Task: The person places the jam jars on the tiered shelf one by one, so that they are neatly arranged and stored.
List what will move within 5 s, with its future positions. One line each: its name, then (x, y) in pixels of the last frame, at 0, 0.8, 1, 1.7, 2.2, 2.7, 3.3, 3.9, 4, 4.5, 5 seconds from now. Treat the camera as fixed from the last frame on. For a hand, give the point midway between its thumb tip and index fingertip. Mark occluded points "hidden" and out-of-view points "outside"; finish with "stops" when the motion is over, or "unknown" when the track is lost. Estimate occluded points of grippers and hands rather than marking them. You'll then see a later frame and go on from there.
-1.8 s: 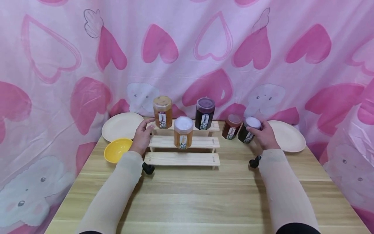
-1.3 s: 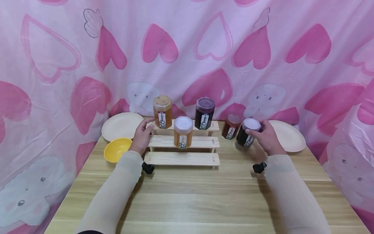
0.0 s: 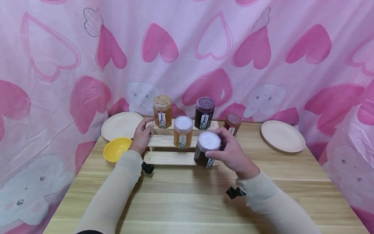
dark green jam jar with white lid: (206, 150) (182, 156) (176, 156) (163, 155) (161, 155) (159, 153) stops
right hand: (208, 144) (179, 152) (174, 152) (160, 150) (158, 147) (156, 145) (156, 143) (166, 150) (172, 149) (216, 126) (239, 110)

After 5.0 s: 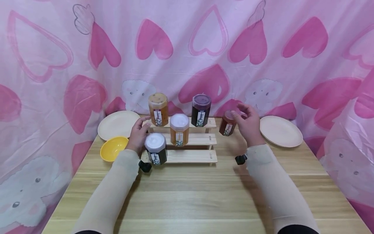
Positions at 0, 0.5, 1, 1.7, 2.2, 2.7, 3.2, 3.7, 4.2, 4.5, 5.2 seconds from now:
red jam jar: (228, 123) (228, 123) (228, 123) (228, 126) (227, 133) (219, 141) (207, 151) (202, 154) (200, 153) stops
right hand: (236, 107) (236, 112) (232, 115) (232, 117) (230, 123) (221, 132) (208, 142) (203, 145) stops

